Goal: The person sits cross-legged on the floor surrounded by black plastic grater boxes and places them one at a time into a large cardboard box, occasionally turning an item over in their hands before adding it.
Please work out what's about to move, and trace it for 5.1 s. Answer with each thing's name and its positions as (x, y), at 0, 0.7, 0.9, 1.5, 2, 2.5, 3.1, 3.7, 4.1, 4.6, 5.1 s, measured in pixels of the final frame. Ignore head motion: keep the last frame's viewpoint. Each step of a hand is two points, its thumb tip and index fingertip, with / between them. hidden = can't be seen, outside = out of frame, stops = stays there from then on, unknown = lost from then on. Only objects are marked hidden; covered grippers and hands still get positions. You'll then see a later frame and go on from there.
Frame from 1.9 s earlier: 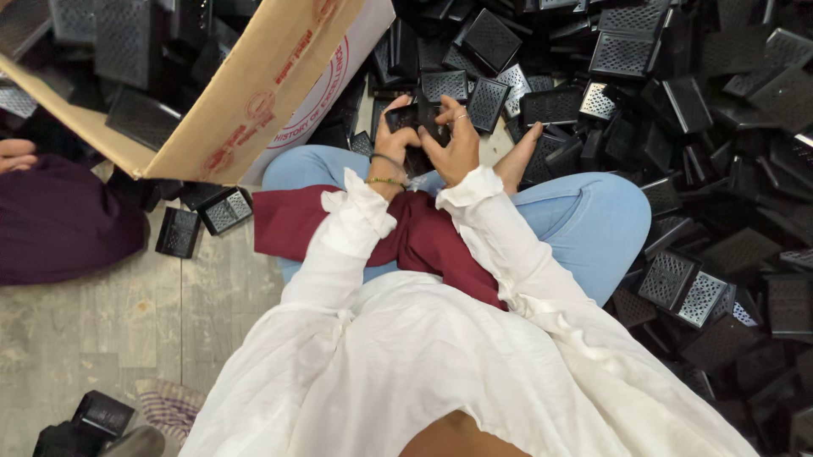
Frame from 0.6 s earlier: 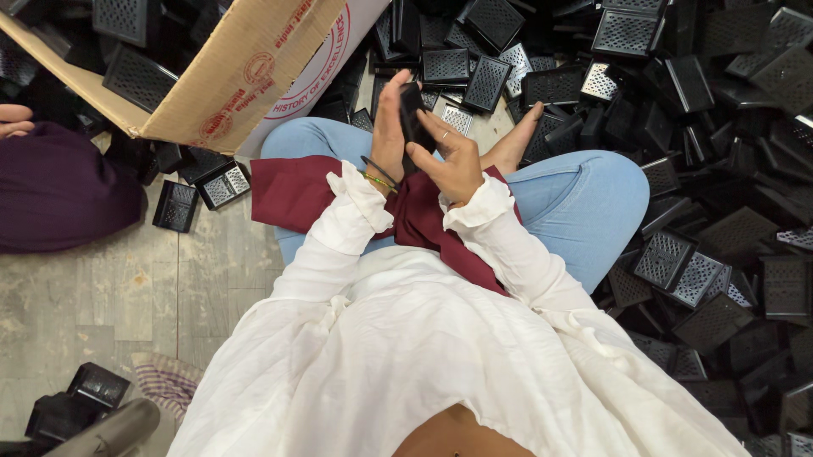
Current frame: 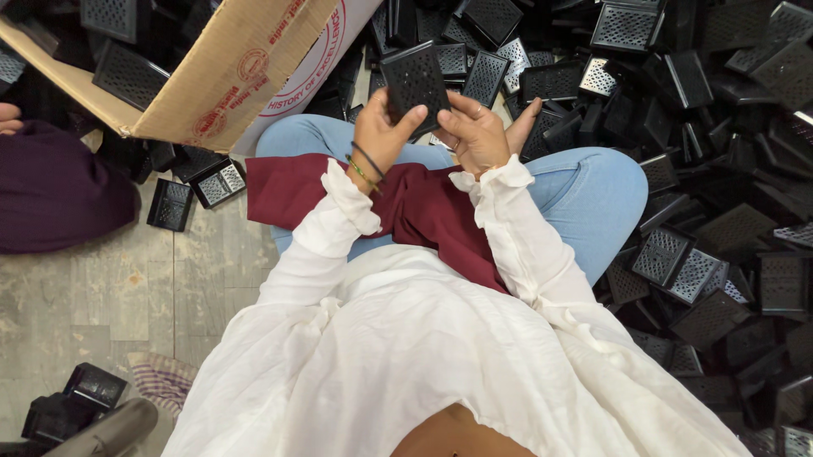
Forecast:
black plastic grater box: hidden hidden (384, 91) (367, 82) (391, 102) (404, 103) (416, 106) (410, 93) hidden hidden hidden
black perforated grater lid: hidden hidden hidden hidden (436, 98) (419, 99) hidden hidden hidden hidden hidden
black perforated grater lid: (484, 79) (484, 79) (484, 79) (484, 79) (484, 79) (484, 79) (484, 79) (484, 79) (481, 78) (456, 93) (446, 101)
black plastic grater box: hidden hidden hidden hidden hidden hidden hidden hidden (397, 120) (397, 120) (408, 103)
left hand: (417, 101)/(408, 83) (383, 58)/(374, 48) (388, 106)/(374, 92) (374, 104)/(368, 71) (407, 100)/(390, 75) (373, 80)/(391, 69) (378, 87)/(405, 70) (407, 81)/(409, 67) unknown
right hand: (445, 113)/(439, 93) (440, 131)/(481, 106) (451, 140)/(484, 117) (442, 143)/(466, 131) (443, 119)/(454, 112) (417, 125)/(429, 105) (412, 138)/(422, 102) (440, 114)/(429, 102) (464, 85)/(499, 65) (447, 105)/(474, 76) (440, 119)/(451, 83)

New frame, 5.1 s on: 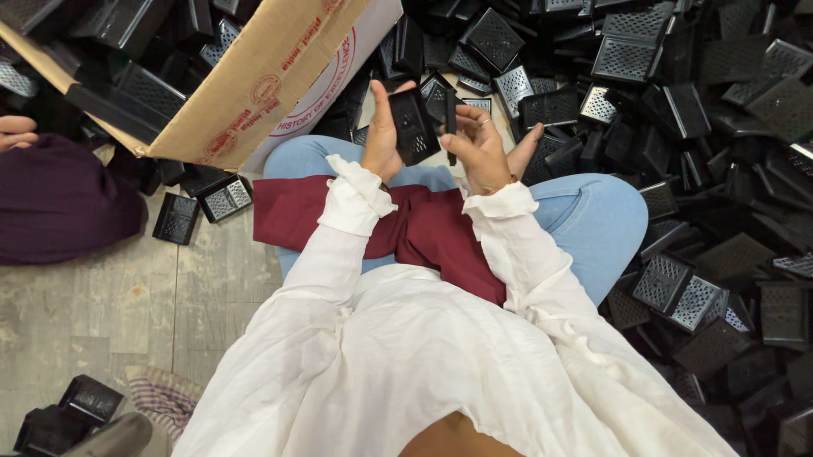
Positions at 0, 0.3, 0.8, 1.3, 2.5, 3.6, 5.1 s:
black plastic grater box: (413, 124) (425, 126) (426, 135) (412, 112) hidden hidden hidden
black perforated grater lid: hidden hidden hidden hidden (468, 146) (512, 116) hidden
black plastic grater box: hidden hidden hidden hidden (438, 99) (435, 110) (425, 130)
left hand: (371, 86)/(415, 83) (382, 89)/(424, 84) (390, 98)/(426, 92) (407, 93)/(416, 69) (421, 120)/(428, 97) (451, 123)/(452, 120) (397, 105)/(417, 83)
right hand: (443, 141)/(455, 107) (425, 150)/(437, 116) (423, 156)/(434, 123) (446, 131)/(435, 116) (467, 161)/(485, 134) (522, 119)/(521, 113) (418, 157)/(430, 123)

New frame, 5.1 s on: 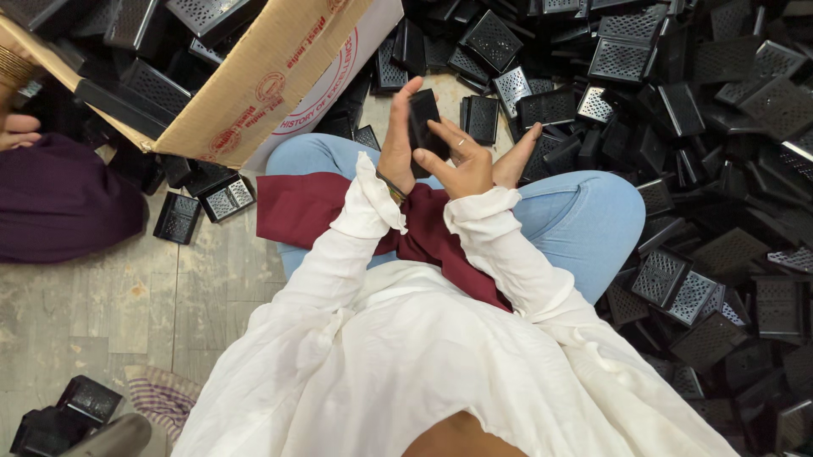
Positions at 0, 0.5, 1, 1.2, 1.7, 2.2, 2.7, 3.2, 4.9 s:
black perforated grater lid: (479, 119) (479, 119) (479, 115) (474, 116) (472, 127) (481, 126) (459, 127) (443, 130) hidden
black plastic grater box: hidden hidden hidden hidden (405, 53) (405, 104) (399, 107) (423, 134) hidden
left hand: (398, 104)/(417, 83) (425, 120)/(414, 96) outside (335, 80)/(325, 68) (415, 81)/(382, 35) (420, 126)/(390, 81) (402, 98)/(406, 91) (427, 132)/(423, 105) (186, 9)/outside
right hand: (418, 156)/(430, 122) (449, 142)/(445, 133) (465, 132)/(501, 113) (458, 141)/(490, 113) (462, 149)/(493, 123) (494, 122)/(505, 95) (473, 129)/(473, 112) (464, 132)/(466, 110) (425, 166)/(430, 159)

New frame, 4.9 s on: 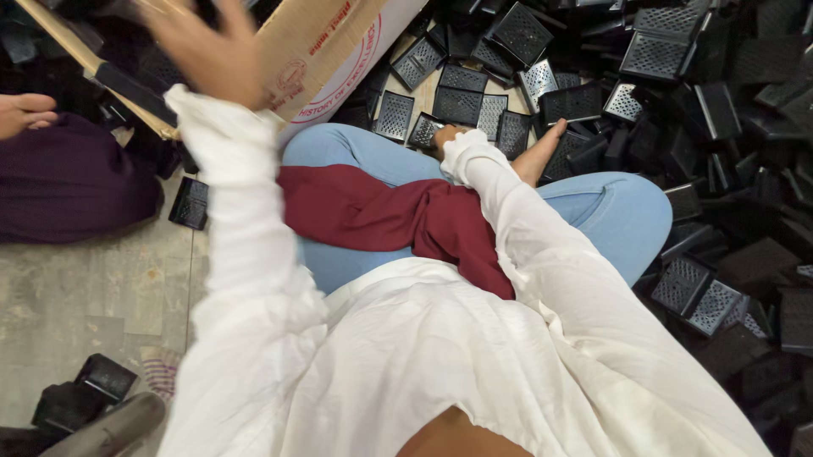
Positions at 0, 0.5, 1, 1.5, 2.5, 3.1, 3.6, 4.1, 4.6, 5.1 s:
black plastic grater box: (428, 132) (423, 114) (404, 122) (448, 132) (457, 140) (448, 131) (443, 121) (460, 131) (373, 91) (268, 43)
black perforated grater lid: (457, 107) (457, 107) (454, 112) (461, 127) hidden hidden hidden hidden hidden hidden
left hand: outside (397, 71)/(424, 88) (381, 83)/(393, 85) (411, 83)/(455, 83) (434, 108)/(452, 91) (427, 88)/(458, 91) (417, 100)/(432, 94) (439, 143)/(444, 126) (305, 1)/outside unknown
right hand: (440, 157)/(445, 151) (464, 106)/(463, 102) (449, 128)/(455, 124) (460, 141)/(471, 121) (450, 163)/(465, 131) (458, 146)/(461, 119) (468, 149)/(475, 123) (477, 120)/(480, 100) (490, 124)/(500, 97) (494, 115)/(513, 103)

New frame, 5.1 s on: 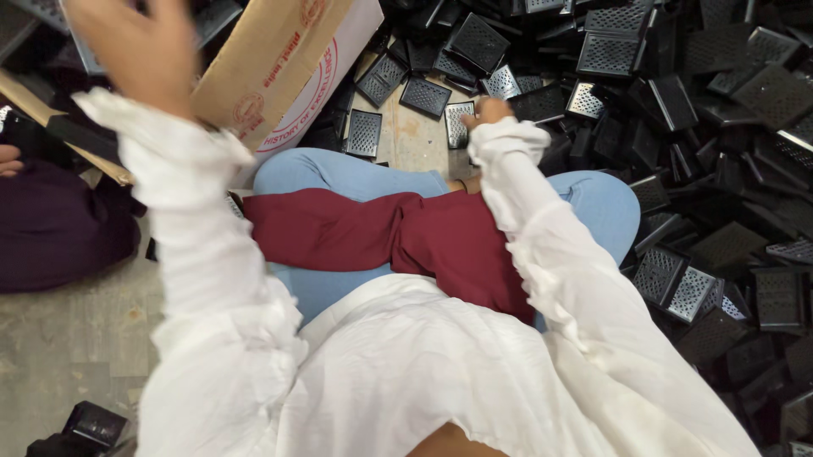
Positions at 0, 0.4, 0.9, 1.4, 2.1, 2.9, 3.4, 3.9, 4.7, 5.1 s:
black plastic grater box: (223, 78) (115, 43) (115, 43) (115, 43) (115, 43) (115, 43) (115, 43) (115, 43) hidden hidden
black perforated grater lid: (460, 124) (441, 134) (462, 122) (420, 137) (425, 140) hidden hidden hidden hidden hidden
black plastic grater box: (380, 79) (380, 79) (397, 74) (407, 123) (407, 144) (415, 149) (415, 127) (320, 116) (157, 98) (157, 98)
right hand: (465, 121)/(484, 108) (438, 149)/(451, 122) (470, 125)/(467, 119) (418, 146)/(426, 127) (418, 149)/(431, 120) (411, 166)/(423, 130) (443, 146)/(433, 135) (404, 159)/(389, 134) (374, 160)/(357, 141) (421, 154)/(410, 142)

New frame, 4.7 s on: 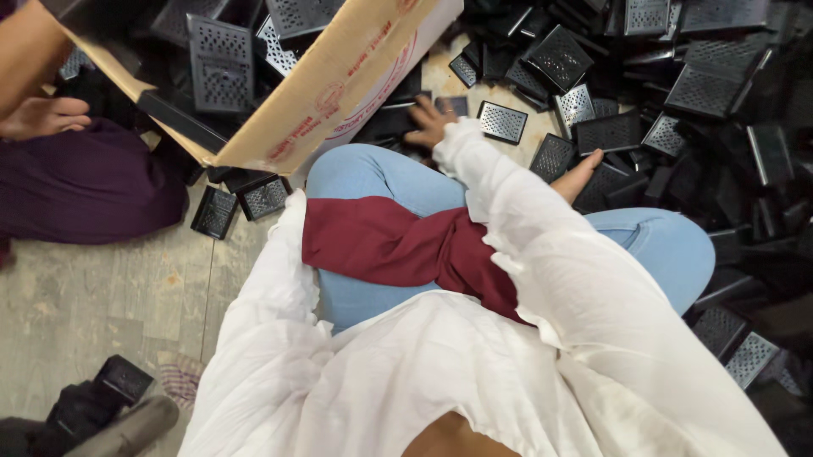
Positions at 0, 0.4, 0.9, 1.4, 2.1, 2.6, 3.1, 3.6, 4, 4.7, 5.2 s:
black plastic grater box: hidden hidden hidden hidden (441, 128) (447, 137) (466, 153) (467, 157) (463, 161) (475, 126) (462, 127)
black perforated grater lid: hidden hidden hidden hidden (479, 120) (491, 119) (485, 148) hidden hidden hidden hidden
left hand: (322, 185)/(319, 189) (327, 186)/(320, 186) (311, 208)/(309, 205) (298, 193)/(282, 179) (438, 99)/(450, 97) (428, 92)/(451, 98) (431, 111)/(467, 109) (438, 119)/(468, 113) (435, 131)/(458, 121) (462, 149)/(463, 134) (445, 149)/(442, 129)
right hand: (420, 158)/(406, 137) (469, 159)/(460, 145) (405, 150)/(379, 148) (492, 135)/(475, 98) (494, 130)/(498, 127) (510, 137)/(516, 125) (473, 173)/(491, 143) (467, 178)/(482, 144) (459, 185)/(474, 150) (503, 157)/(496, 145) (516, 116)/(511, 100)

